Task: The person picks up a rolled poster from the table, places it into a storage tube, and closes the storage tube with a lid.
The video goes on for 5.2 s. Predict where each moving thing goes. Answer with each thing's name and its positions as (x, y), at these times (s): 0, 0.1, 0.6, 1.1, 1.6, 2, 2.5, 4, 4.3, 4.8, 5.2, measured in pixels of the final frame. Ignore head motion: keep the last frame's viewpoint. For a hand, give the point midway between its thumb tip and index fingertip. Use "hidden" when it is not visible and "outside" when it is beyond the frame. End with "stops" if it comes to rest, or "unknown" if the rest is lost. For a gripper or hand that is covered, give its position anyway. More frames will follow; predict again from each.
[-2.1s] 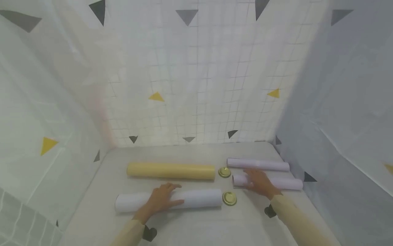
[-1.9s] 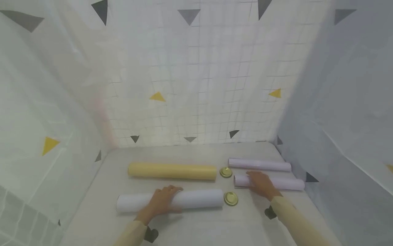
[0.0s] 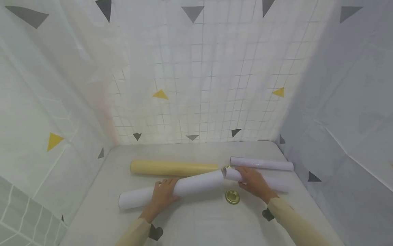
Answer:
rolled white poster: (257, 180) (257, 180) (257, 182) (254, 179) (249, 180) (245, 180) (244, 180) (235, 182) stops
right hand: (241, 177) (240, 178) (239, 180) (236, 180) (231, 180) (238, 181) (249, 181) (242, 181) (249, 180) (254, 178) (252, 177)

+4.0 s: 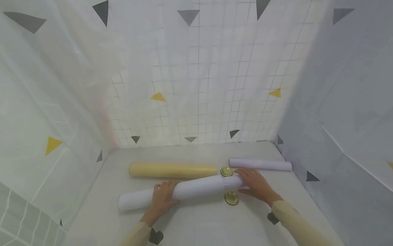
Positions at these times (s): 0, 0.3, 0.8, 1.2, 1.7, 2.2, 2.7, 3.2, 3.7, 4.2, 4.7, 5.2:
right hand: (241, 181) (248, 180) (253, 178) (250, 177) (243, 178) (237, 180) (235, 180) (235, 177) (239, 177) (232, 180) (229, 180) (228, 180)

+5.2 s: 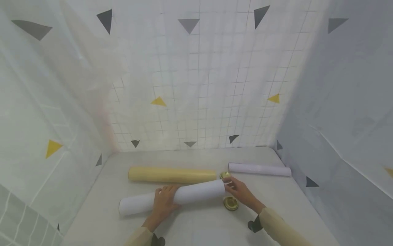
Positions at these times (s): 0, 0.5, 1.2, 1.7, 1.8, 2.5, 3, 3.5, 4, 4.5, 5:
round gold metal lid: (231, 204) (231, 204) (231, 204) (231, 202) (232, 201) (234, 197) (233, 195) (232, 193) (230, 193) (231, 192) hidden
right hand: (227, 184) (227, 185) (231, 196) (235, 204) (235, 204) (234, 199) (236, 195) (234, 187) (233, 186) (230, 184) (228, 182)

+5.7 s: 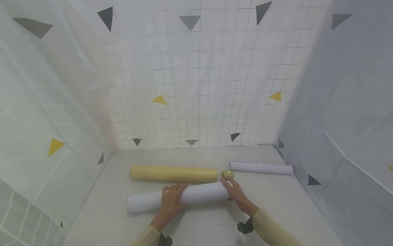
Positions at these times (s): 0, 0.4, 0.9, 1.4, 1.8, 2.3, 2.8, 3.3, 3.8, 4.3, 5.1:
left hand: (191, 196) (191, 197) (192, 199) (193, 200) (194, 201) (193, 185) (190, 177) (190, 175) (191, 177) (192, 178) (193, 179)
right hand: (226, 180) (226, 182) (227, 185) (227, 186) (228, 187) (229, 187) (236, 182) (261, 169) (259, 173) (255, 170) (254, 171)

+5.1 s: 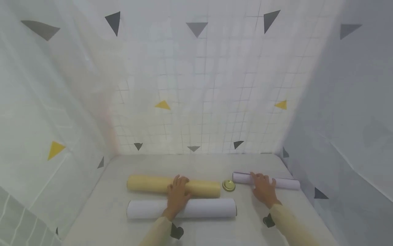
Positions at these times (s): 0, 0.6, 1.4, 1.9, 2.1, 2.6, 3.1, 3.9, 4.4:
rolled white poster: (266, 181) (268, 184) (270, 189) (272, 189) (271, 189) (271, 188) (263, 187) (254, 189) (247, 189)
right hand: (258, 181) (256, 180) (257, 185) (258, 187) (258, 186) (257, 186) (248, 185) (238, 187) (230, 188)

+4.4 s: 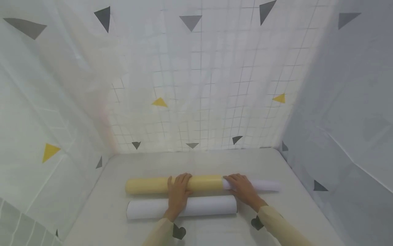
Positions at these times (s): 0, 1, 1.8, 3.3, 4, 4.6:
rolled white poster: (247, 184) (245, 185) (238, 183) (236, 186) (232, 185) (230, 184)
right hand: (230, 184) (254, 185) (241, 182) (253, 185) (241, 185) (233, 184)

